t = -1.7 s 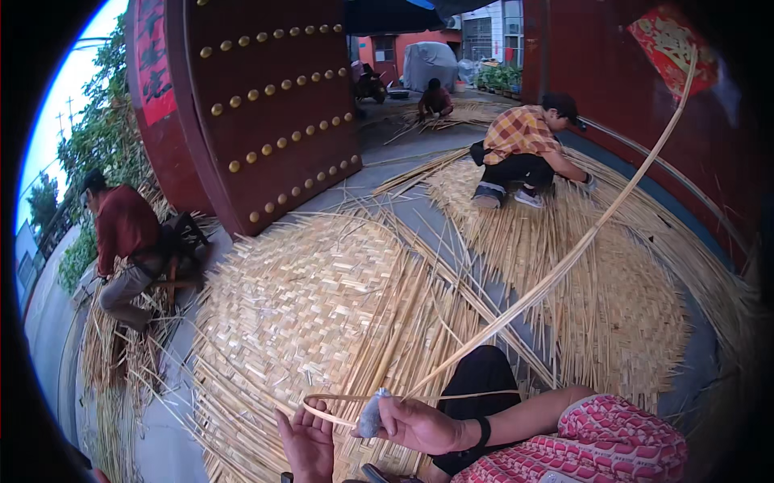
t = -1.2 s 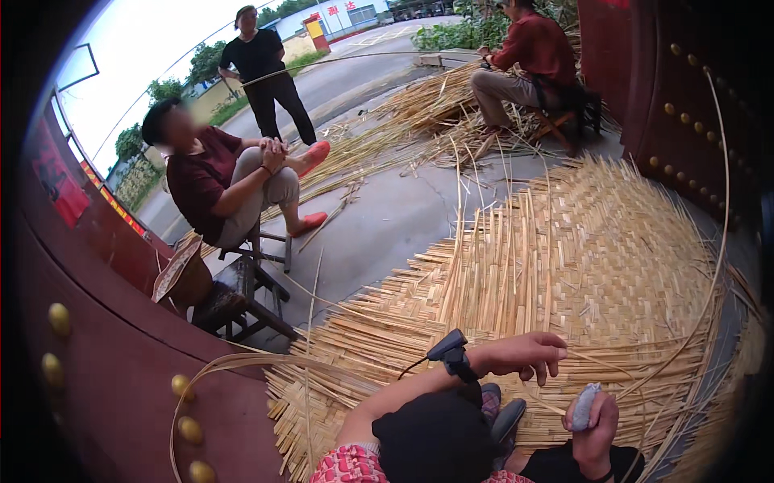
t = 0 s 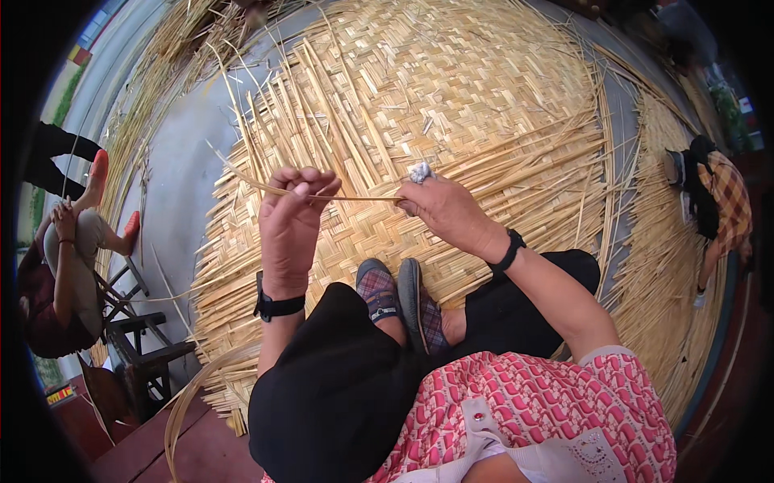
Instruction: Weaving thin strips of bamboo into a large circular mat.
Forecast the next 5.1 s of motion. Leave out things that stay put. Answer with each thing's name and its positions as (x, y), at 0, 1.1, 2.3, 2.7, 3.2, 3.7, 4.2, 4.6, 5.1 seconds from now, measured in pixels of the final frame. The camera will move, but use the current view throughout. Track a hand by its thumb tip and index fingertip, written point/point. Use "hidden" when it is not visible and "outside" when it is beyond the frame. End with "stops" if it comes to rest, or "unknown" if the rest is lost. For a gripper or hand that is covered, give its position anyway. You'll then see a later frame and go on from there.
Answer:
long thin bamboo strip: (357, 198) (355, 212) (384, 196) (384, 196) (315, 212) (346, 201) (318, 215) (289, 227) (289, 205)
left hand: (300, 183)/(297, 176) (320, 221)/(320, 215) (302, 159)/(327, 168) (339, 135)/(352, 138) (262, 233)/(260, 230) (293, 220)/(290, 214) (273, 232)/(275, 230) (217, 252)/(223, 251) (296, 208)/(294, 208)
right hand: (402, 208)/(406, 201) (467, 141)/(455, 126) (369, 156)/(372, 157) (378, 144)/(369, 149) (391, 174)/(387, 172) (391, 177)/(392, 174) (390, 176)/(391, 174) (400, 166)/(397, 161) (339, 205)/(340, 202)

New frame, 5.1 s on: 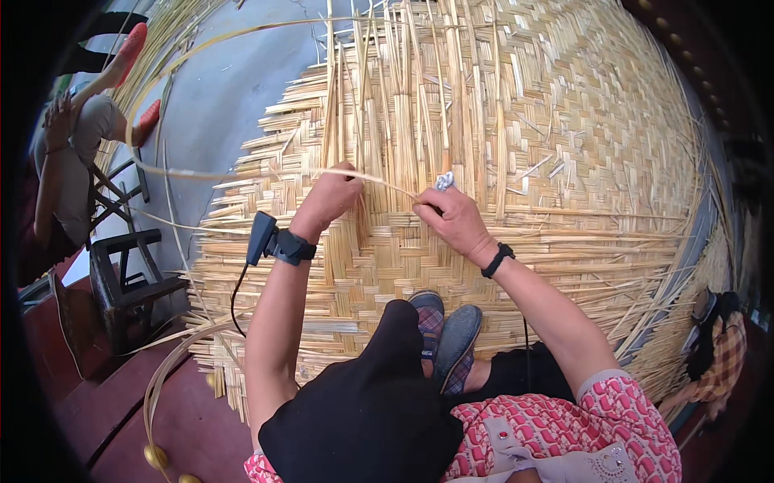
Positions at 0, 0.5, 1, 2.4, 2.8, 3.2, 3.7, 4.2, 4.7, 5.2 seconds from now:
long thin bamboo strip: (357, 175) (400, 220) (340, 195) hidden hidden hidden (298, 210) hidden hidden hidden
left hand: (363, 180)/(358, 176) (393, 203)/(392, 181) (293, 197)/(283, 180) (326, 182)/(321, 170) (319, 186)/(314, 180) (296, 174)/(319, 173) (289, 209)/(283, 197) (160, 319)/(162, 307) (171, 166)/(175, 145) (608, 362)/(629, 343)
right hand: (422, 209)/(424, 204) (433, 202)/(434, 196) (406, 209)/(403, 203) (350, 207)/(356, 209) (343, 193)/(350, 190) (344, 208)/(345, 199) (350, 221)/(344, 188) (564, 366)/(568, 347) (568, 394)/(572, 391) (575, 388)/(573, 388)

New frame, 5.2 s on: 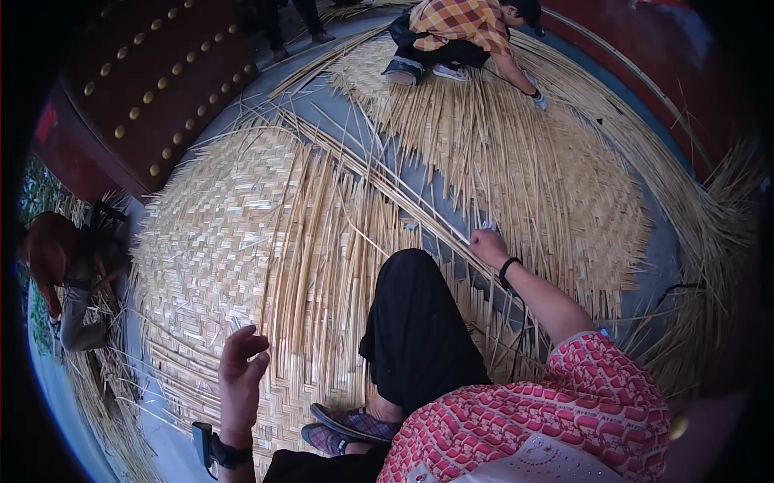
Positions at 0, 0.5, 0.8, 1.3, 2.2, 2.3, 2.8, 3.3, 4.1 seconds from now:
long thin bamboo strip: hidden (286, 332) (377, 351) (279, 214) (151, 208) (149, 213) (121, 370) (157, 365) (206, 357)
left hand: (258, 358)/(250, 334) (244, 335)/(293, 329) (144, 370)/(160, 369) (127, 479)/(122, 460) outside/(161, 482) (164, 482)/(154, 470) (142, 348)/(140, 328) (184, 342)/(184, 324) (182, 364)/(178, 350)
right hand: (471, 246)/(473, 246) (412, 389)/(390, 384) (447, 313)/(451, 309) (436, 32)/(416, 19) outside outside unknown

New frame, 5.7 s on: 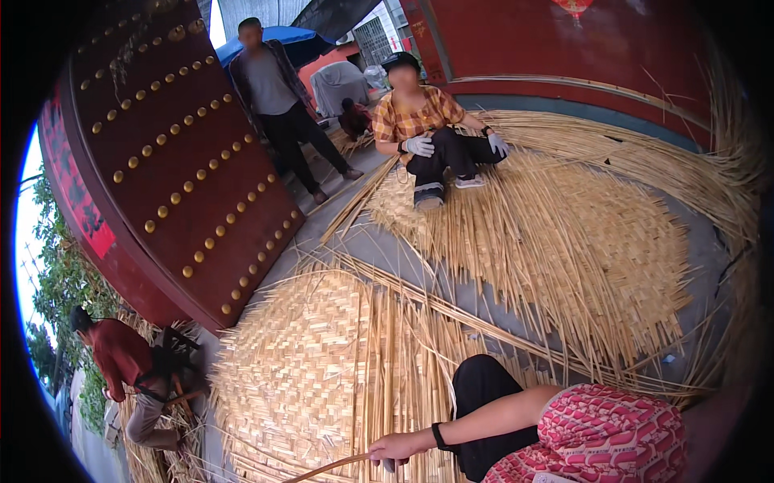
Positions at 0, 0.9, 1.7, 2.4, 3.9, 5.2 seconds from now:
long thin bamboo strip: (333, 465) (331, 467) (321, 473) (330, 445) (313, 465) outside
left hand: outside outside outside/(244, 482) outside outside/(286, 474) outside
right hand: (370, 456)/(378, 465) (381, 458)/(388, 466) (397, 459)/(401, 466) (371, 452)/(371, 456) (331, 467)/(324, 465) outside

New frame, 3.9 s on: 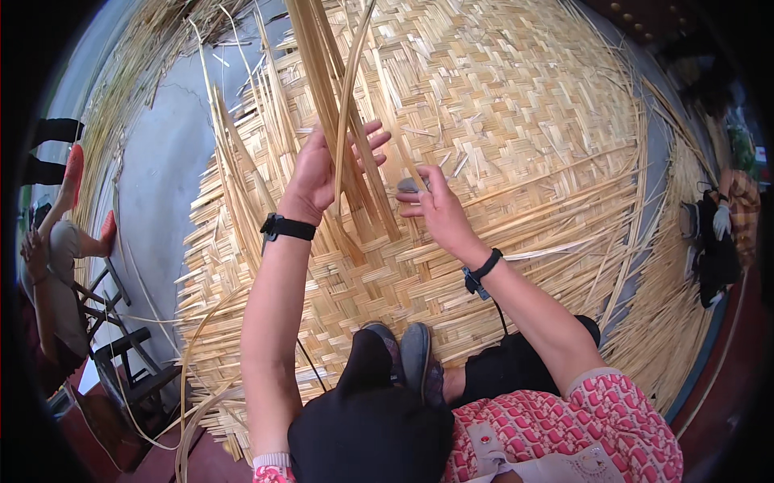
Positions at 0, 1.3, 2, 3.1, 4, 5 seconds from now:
long thin bamboo strip: (405, 157) (329, 259) (258, 279) (236, 296) hidden hidden
bunch of flat bamboo strips: hidden hidden hidden hidden (323, 186) (321, 140)
left hand: (319, 115)/(362, 123) (261, 201)/(298, 200) (241, 288)/(236, 283) (225, 296)/(213, 292) (305, 197)/(310, 191) (312, 164)/(305, 161)
right hand: (420, 191)/(414, 175) (345, 244)/(356, 243) (315, 249)/(302, 234) (318, 235)/(308, 211) (483, 227)/(482, 220) (583, 333)/(583, 330)

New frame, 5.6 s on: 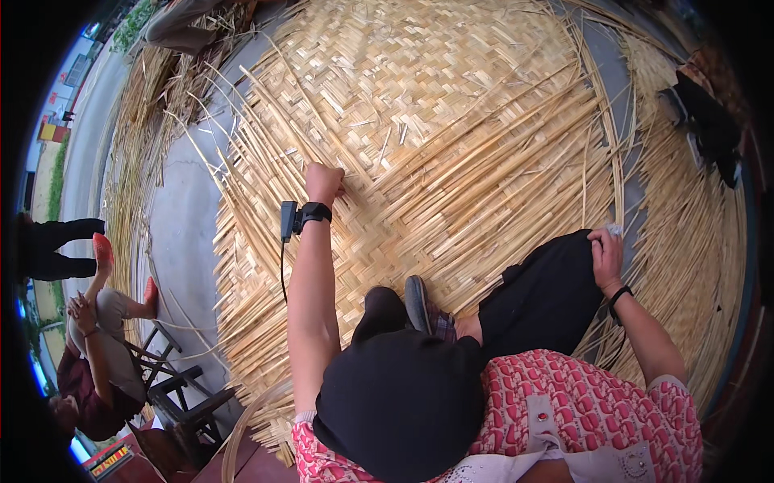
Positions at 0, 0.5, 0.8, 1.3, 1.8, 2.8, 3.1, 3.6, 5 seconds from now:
bunch of flat bamboo strips: (296, 135) (283, 117) (291, 102) (282, 108) (270, 114) (286, 119) (288, 129) (296, 137) hidden
left hand: (340, 172)/(338, 180) (336, 164)/(330, 166) (338, 162)/(337, 157) (331, 157)/(326, 154) (321, 159)/(310, 165) (346, 182)/(341, 181) (352, 179)/(343, 183) (355, 197)/(347, 176) (390, 205)/(385, 184)
right hand: (595, 241)/(593, 239) (596, 241)/(593, 239) (596, 241)/(594, 239) (595, 241)/(593, 239) (595, 241)/(593, 238) (595, 243)/(592, 241) (596, 243)/(593, 241) (596, 242)/(593, 240) (627, 246)/(646, 217)

